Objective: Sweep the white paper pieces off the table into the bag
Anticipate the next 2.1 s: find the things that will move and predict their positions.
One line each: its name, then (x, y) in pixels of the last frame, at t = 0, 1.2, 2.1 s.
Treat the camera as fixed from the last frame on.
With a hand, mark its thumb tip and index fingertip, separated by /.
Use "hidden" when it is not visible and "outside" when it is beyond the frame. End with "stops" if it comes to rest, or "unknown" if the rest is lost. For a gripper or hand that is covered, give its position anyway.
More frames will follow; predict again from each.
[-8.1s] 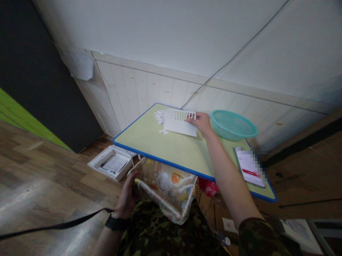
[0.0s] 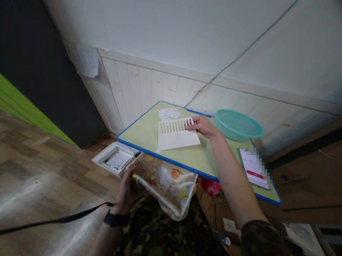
white slotted plastic scraper: (177, 134) (178, 132) (171, 147)
right hand: (185, 130)/(184, 127) (187, 127)/(186, 124) (185, 160)/(176, 155)

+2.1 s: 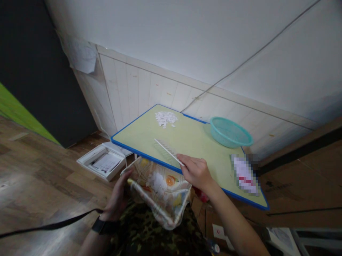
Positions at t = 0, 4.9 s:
white slotted plastic scraper: (169, 151) (177, 125)
right hand: (182, 165)/(173, 160) (186, 122)/(188, 128)

